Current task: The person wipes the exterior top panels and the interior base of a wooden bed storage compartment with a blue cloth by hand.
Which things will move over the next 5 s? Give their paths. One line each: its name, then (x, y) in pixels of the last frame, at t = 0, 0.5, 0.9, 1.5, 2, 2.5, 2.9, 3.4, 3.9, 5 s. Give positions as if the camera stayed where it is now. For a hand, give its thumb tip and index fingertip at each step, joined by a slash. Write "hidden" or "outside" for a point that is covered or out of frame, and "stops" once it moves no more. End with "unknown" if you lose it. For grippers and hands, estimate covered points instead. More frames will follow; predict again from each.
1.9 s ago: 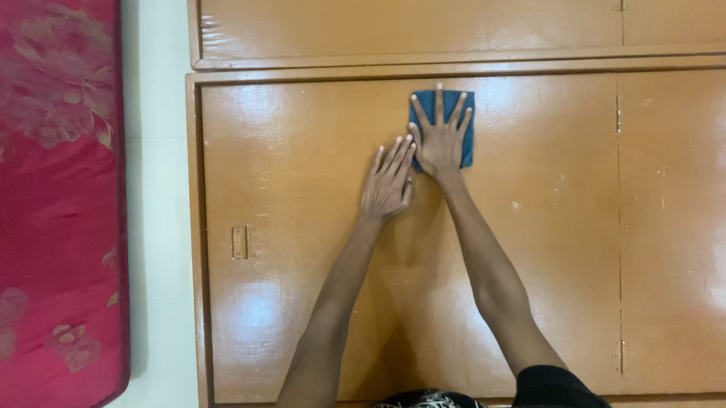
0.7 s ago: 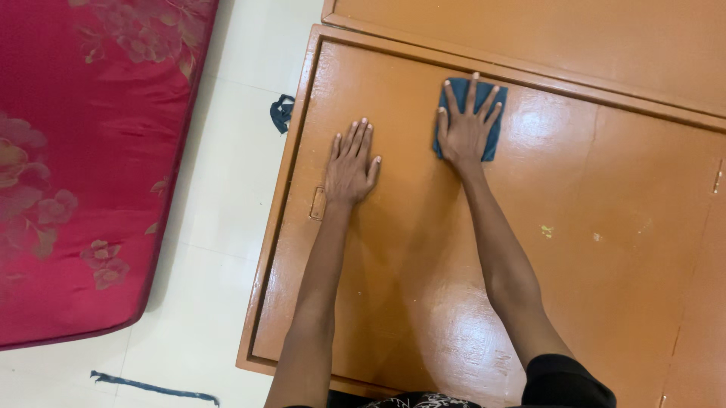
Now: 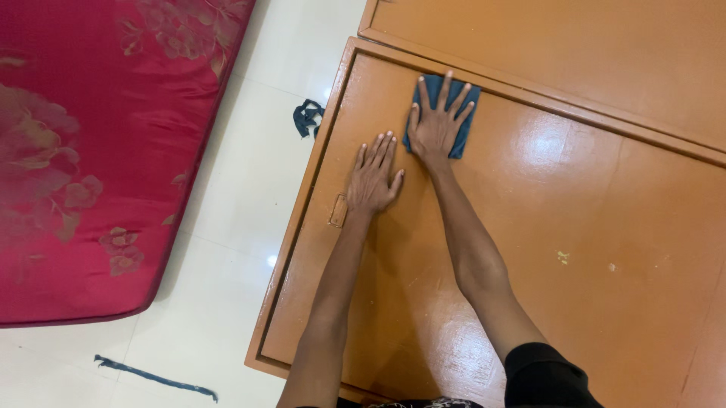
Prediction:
folded blue cloth: (441, 116) (409, 106) (397, 114) (394, 123) (372, 147) (373, 165) (371, 157) (387, 172) (434, 196) (442, 234)
left hand: (402, 172)/(392, 136) (385, 161)/(373, 132) (384, 157)/(371, 128) (347, 215)/(335, 185) (348, 215)/(334, 187) (350, 213)/(336, 184) (348, 213)/(334, 183) (346, 215)/(332, 186) (344, 215)/(332, 185) (347, 211)/(337, 182)
right hand: (415, 105)/(422, 78) (381, 103)/(379, 76) (368, 116)/(364, 91) (365, 121)/(363, 92) (344, 146)/(341, 119) (347, 161)/(345, 135) (345, 154)/(343, 127) (362, 168)/(362, 142) (413, 186)/(417, 160) (420, 220)/(431, 195)

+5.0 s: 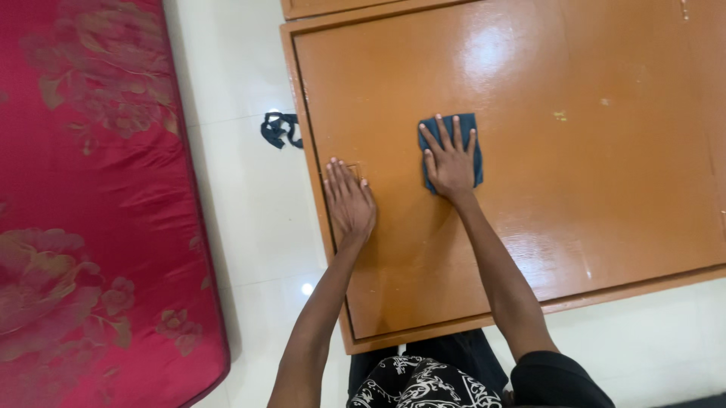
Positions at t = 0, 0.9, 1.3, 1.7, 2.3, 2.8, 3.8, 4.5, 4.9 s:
folded blue cloth: (451, 152) (479, 99) (463, 79) (461, 35) (414, 125) (414, 122) (412, 123) (413, 158) (414, 159)
left hand: (361, 180)/(338, 161) (357, 112)/(346, 84) (356, 111)/(345, 85) (361, 116)/(346, 86) (357, 114)/(348, 89) (355, 113)/(347, 88) (366, 107)/(381, 79) (367, 98)/(381, 75) (363, 102)/(379, 77)
right hand: (427, 152)/(423, 125) (452, 89)/(462, 63) (438, 72)/(441, 46) (446, 16)/outside (392, 118)/(397, 90) (392, 114)/(395, 87) (387, 117)/(394, 87) (397, 145)/(412, 122) (401, 146)/(419, 125)

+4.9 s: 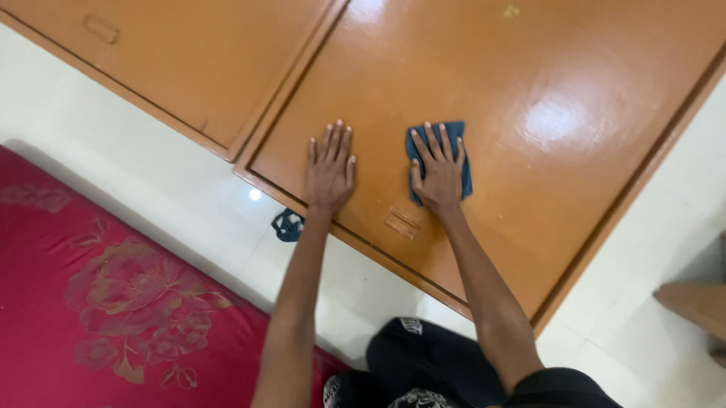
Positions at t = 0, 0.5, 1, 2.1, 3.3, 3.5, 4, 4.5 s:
folded blue cloth: (438, 162) (441, 160) (464, 187) (471, 172) (457, 193) (471, 212) (469, 224) (486, 261)
left hand: (353, 157)/(346, 127) (351, 156)/(350, 122) (350, 157)/(349, 123) (350, 153)/(348, 119) (349, 151)/(350, 117) stops
right hand: (416, 162)/(416, 133) (418, 160)/(420, 128) (443, 177)/(453, 151) (452, 162)/(464, 134) (436, 180)/(451, 155) (449, 194)/(468, 171) (452, 207)/(465, 183) (469, 244)/(482, 221)

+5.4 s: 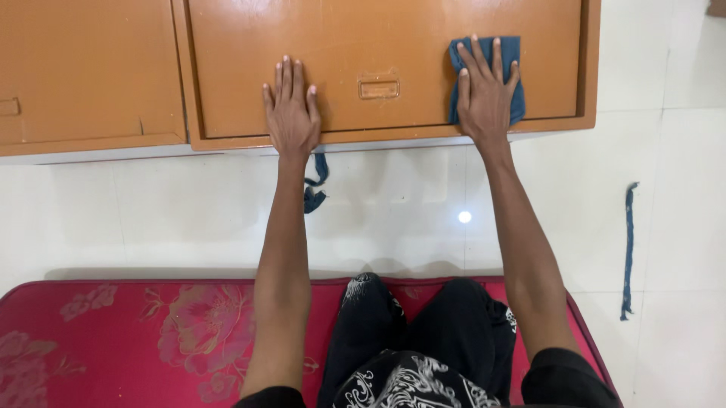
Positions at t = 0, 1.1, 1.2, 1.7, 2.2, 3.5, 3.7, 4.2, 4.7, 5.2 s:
folded blue cloth: (485, 82) (521, 121) (532, 123) (449, 123) (413, 126) (395, 124) (336, 128) (316, 132) (316, 132) (260, 132)
left hand: (311, 87)/(296, 60) (310, 87)/(291, 60) (312, 87)/(290, 60) (308, 88)/(291, 57) (310, 89)/(292, 58) (249, 103)/(234, 69) (251, 104)/(238, 70) (251, 103)/(238, 69) (297, 106)/(271, 81) (286, 129)/(277, 102)
right hand: (466, 74)/(459, 50) (494, 124)/(492, 96) (509, 111)/(508, 83) (421, 119)/(421, 89) (386, 113)/(398, 82) (364, 121)/(374, 79) (305, 125)/(309, 88) (394, 87)/(397, 58) (389, 86)/(391, 65) (387, 85)/(389, 67)

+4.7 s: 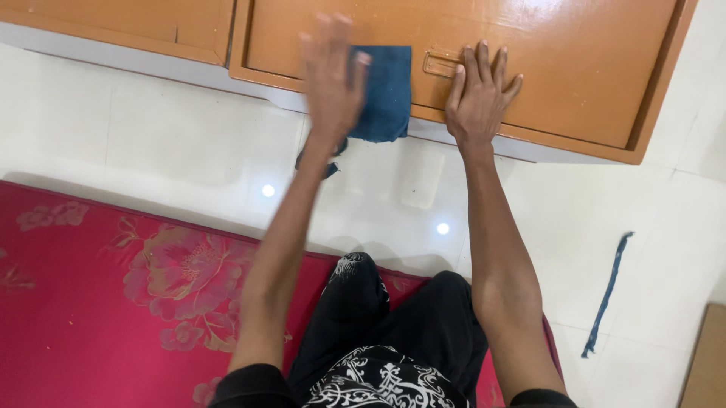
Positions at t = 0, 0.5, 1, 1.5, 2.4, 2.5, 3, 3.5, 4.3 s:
folded blue cloth: (374, 93) (314, 74) (284, 58) (289, 53) (291, 49) (292, 49) (294, 54) (297, 59) (307, 69)
left hand: (365, 58)/(345, 23) (340, 81)/(338, 50) (309, 66)/(313, 21) (316, 70)/(323, 27) (323, 110)/(326, 37) (323, 111)/(324, 40) (327, 115)/(330, 46) (332, 115)/(331, 44) (329, 72)/(335, 37)
right hand: (462, 68)/(468, 47) (462, 66)/(466, 49) (463, 69)/(468, 51) (463, 69)/(469, 51) (461, 81)/(463, 64) (461, 81)/(462, 65) (466, 81)/(468, 61) (463, 85)/(464, 68) (450, 75)/(457, 62)

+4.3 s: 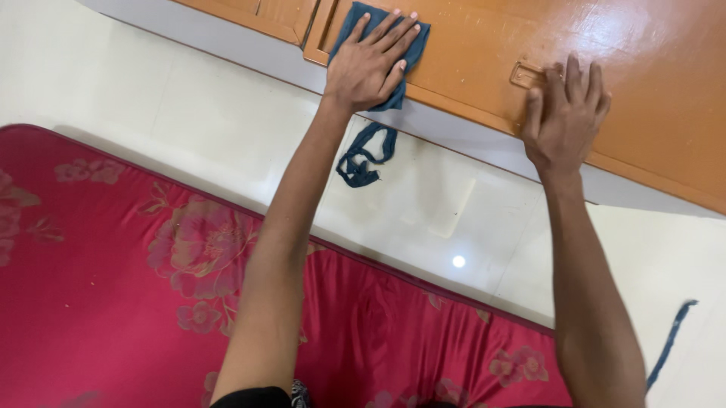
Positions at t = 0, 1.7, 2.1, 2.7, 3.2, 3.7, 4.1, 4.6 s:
folded blue cloth: (378, 57) (368, 87) (339, 102) (364, 123) (367, 120) (361, 115) (367, 120) (389, 130)
left hand: (400, 63)/(414, 24) (421, 64)/(424, 64) (359, 90)/(326, 78) (345, 112)/(331, 112) (344, 119)/(336, 103) (366, 108)/(347, 94) (375, 113)/(353, 98) (390, 122)/(373, 113)
right hand: (542, 85)/(551, 70) (469, 137)/(434, 122) (481, 140)/(445, 127) (492, 141)/(455, 125) (479, 140)/(442, 123) (475, 140)/(438, 122) (480, 140)/(445, 124) (488, 133)/(455, 119)

